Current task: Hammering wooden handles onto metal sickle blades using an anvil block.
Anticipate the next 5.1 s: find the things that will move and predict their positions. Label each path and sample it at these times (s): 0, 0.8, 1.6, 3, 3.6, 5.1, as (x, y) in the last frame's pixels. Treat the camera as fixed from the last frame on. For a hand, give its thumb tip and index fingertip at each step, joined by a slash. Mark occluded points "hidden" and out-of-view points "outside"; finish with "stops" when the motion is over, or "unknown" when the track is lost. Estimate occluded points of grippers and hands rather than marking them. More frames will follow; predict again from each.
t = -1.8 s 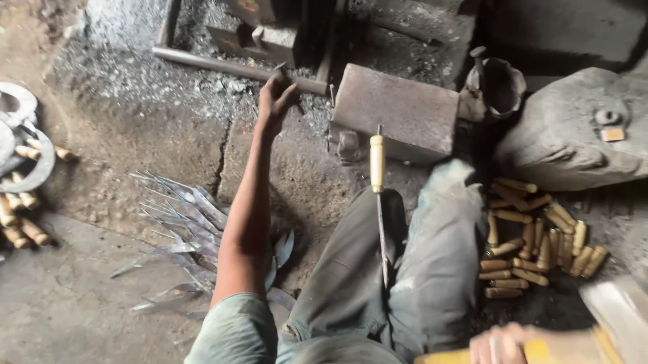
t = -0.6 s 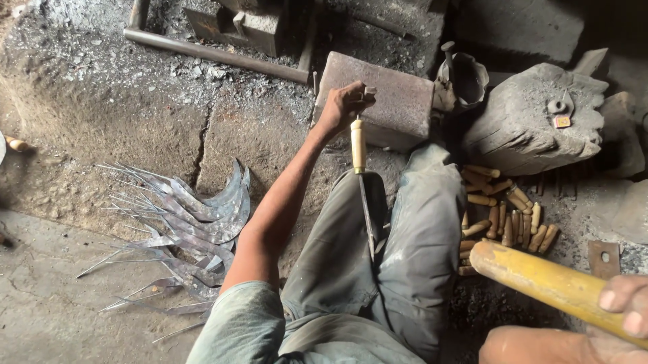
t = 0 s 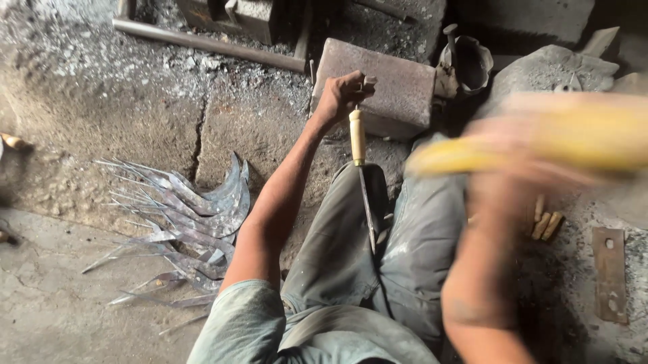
sledge hammer with yellow wooden handle: (577, 136) (486, 115) (390, 105) (463, 67) (451, 155) (385, 97)
sickle with wooden handle: (362, 182) (350, 158) (351, 148) (341, 128) (330, 120) (352, 150)
short metal chisel: (368, 82) (181, 71) stops
left hand: (363, 98)/(368, 87) (350, 124)/(338, 127) (361, 104)/(354, 110) (371, 105)/(359, 110) (341, 89)/(333, 89) (358, 107)/(365, 128)
right hand: (430, 151)/(445, 144) (473, 141)/(439, 151) (385, 101)/(385, 119) (419, 102)/(425, 101) (430, 136)/(433, 149) (366, 89)/(374, 97)

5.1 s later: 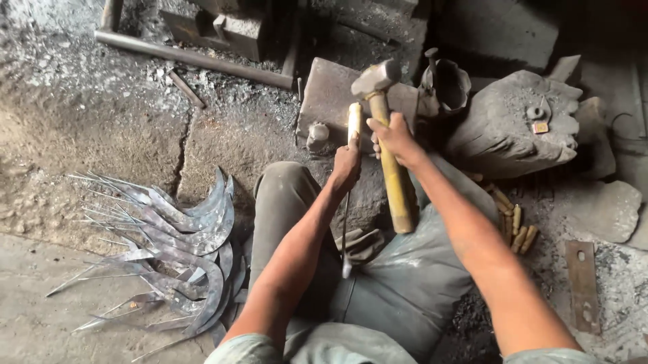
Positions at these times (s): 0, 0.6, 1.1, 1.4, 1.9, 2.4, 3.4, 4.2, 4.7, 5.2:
sledge hammer with yellow wooden handle: (385, 129) (403, 144) (407, 154) (404, 158) (405, 171) (430, 154) (400, 143) (513, 119) (412, 150) (391, 153)
sickle with wooden handle: (350, 177) (323, 165) (276, 125) (325, 125) (366, 154) (365, 152) (365, 141) (364, 143) (362, 146) (358, 147)
left hand: (355, 136)/(362, 155) (343, 117)/(334, 126) (262, 61)/(254, 49) (290, 136)/(282, 127) (360, 212)/(361, 178) (358, 182)/(363, 197) (357, 166)/(362, 189) (370, 171)/(374, 183) (370, 171)/(368, 189) (368, 172)/(365, 189)
right hand: (367, 121)/(374, 129) (393, 116)/(389, 130) (399, 129)/(389, 138) (403, 138)/(389, 148) (402, 156)/(392, 160) (415, 158)/(417, 161) (392, 149)/(404, 145) (465, 141)/(475, 133) (404, 159)/(407, 163) (401, 148)/(407, 147)

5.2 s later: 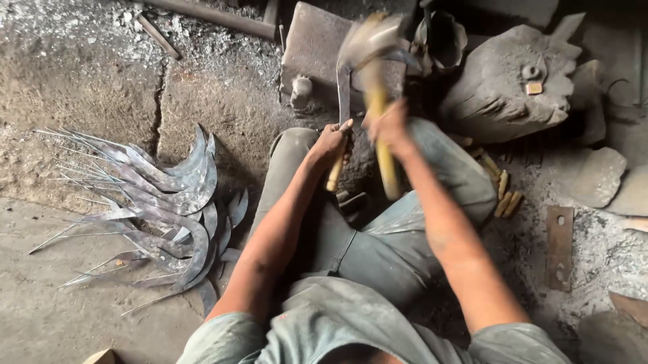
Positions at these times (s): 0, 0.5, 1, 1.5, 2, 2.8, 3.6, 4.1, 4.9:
sledge hammer with yellow wooden handle: (377, 96) (420, 58) (463, 30) (448, 51) (428, 58) (398, 74) (385, 71) (376, 73) (365, 54)
sickle with wooden handle: (343, 91) (340, 88) (338, 91) (327, 94) (317, 89) (357, 72) (352, 88) (364, 100) (362, 111)
left hand: (353, 118)/(350, 137) (352, 116)/(347, 134) (353, 121)/(350, 138) (345, 128)/(346, 145) (339, 124)/(343, 144) (343, 114)/(341, 119) (344, 114)/(349, 129) (353, 128)/(355, 148) (354, 132)/(358, 152)
right hand: (387, 90)/(394, 89) (391, 80)/(427, 67) (416, 44)/(431, 49) (412, 63)/(435, 65) (395, 67)/(411, 69) (379, 75)/(384, 88) (378, 62)/(385, 75) (367, 78)/(377, 88) (355, 62)/(364, 78)

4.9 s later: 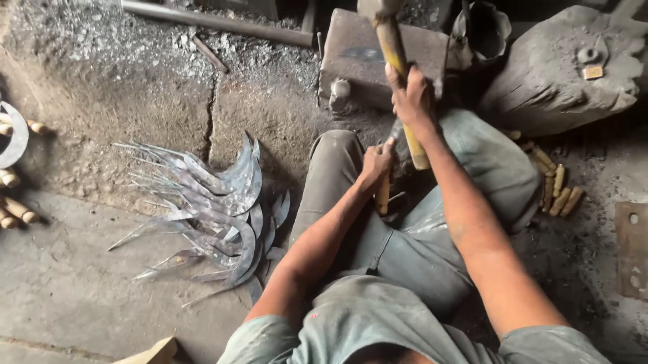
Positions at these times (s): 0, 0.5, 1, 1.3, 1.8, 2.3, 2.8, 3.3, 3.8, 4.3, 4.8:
sledge hammer with yellow wooden handle: (396, 63) (413, 83) (416, 102) (421, 135) (421, 135) (421, 135) (406, 106) (423, 85) (400, 99) (390, 89) (379, 96)
sickle with wooden handle: (399, 119) (379, 88) (352, 78) (359, 76) (355, 104) (345, 101) (363, 105) (378, 100) (336, 112) (61, 163) hidden
left hand: (391, 140)/(395, 161) (371, 113)/(378, 134) (348, 112)/(357, 121) (356, 113)/(359, 114) (291, 49)/(293, 38) (339, 119)/(335, 106) (358, 122)/(357, 145) (375, 119)/(370, 140) (334, 127)/(342, 137) (49, 170)/(58, 171) (161, 231)/(171, 236)
right hand: (387, 72)/(398, 86) (407, 80)/(416, 96) (399, 99)/(413, 104) (360, 144)/(366, 140) (353, 145)/(367, 151) (424, 131)/(451, 121) (399, 94)/(397, 94) (414, 95)/(429, 88) (390, 90)/(384, 91) (379, 91)/(407, 97) (386, 91)/(396, 95)

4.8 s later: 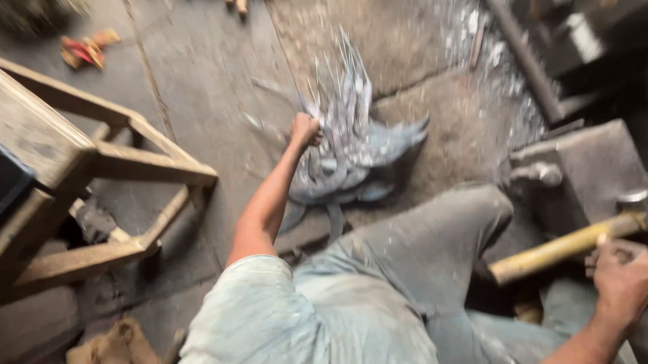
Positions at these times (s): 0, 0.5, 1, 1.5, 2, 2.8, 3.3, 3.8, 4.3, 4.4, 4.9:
sledge hammer with yellow wooden handle: (587, 241) (587, 241) (587, 241) (582, 269) (627, 278) (592, 281) outside outside outside outside (615, 286)
curved sickle blade without handle: (338, 172) (335, 171) (337, 156) (401, 151) (562, 198) (625, 211) (622, 239) (633, 243) (612, 249) (617, 244) (608, 246)
left hand: (318, 119)/(317, 129) (350, 176)/(336, 160) (331, 171)/(330, 161) (385, 165)/(399, 167) (528, 196)/(525, 202) (572, 214)/(601, 200) (549, 229)/(586, 223) (535, 232)/(573, 229) (535, 232)/(576, 229) (531, 231)/(572, 227) (541, 228)/(577, 227)
right hand: (603, 239)/(601, 251) (493, 252)/(501, 239) (628, 245)/(628, 251) (589, 265)/(566, 257) (604, 259)/(604, 268) (568, 278)/(586, 284) outside outside (614, 265)/(643, 278) outside (568, 283)/(582, 292)

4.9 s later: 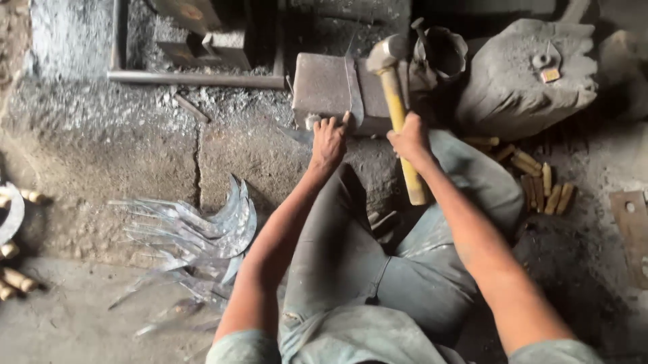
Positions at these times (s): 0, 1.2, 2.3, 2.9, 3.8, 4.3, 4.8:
sledge hammer with yellow wooden handle: (398, 106) (375, 112) (378, 105) (373, 103) (392, 109) (400, 109) (400, 109)
curved sickle blade without handle: (356, 106) (306, 138) (331, 163) (302, 162) (317, 174) (225, 170) (222, 169)
left hand: (340, 131)/(347, 108) (300, 160)/(304, 155) (316, 189)/(311, 168) (298, 183)/(303, 182) (307, 205)/(312, 187) (230, 190)/(241, 184) (199, 187)/(224, 178)
right hand: (389, 132)/(399, 126) (369, 94)/(372, 115) (376, 96)/(390, 103) (372, 89)/(384, 105) (385, 85)/(383, 106) (473, 110)/(476, 110) (466, 246)/(468, 249)

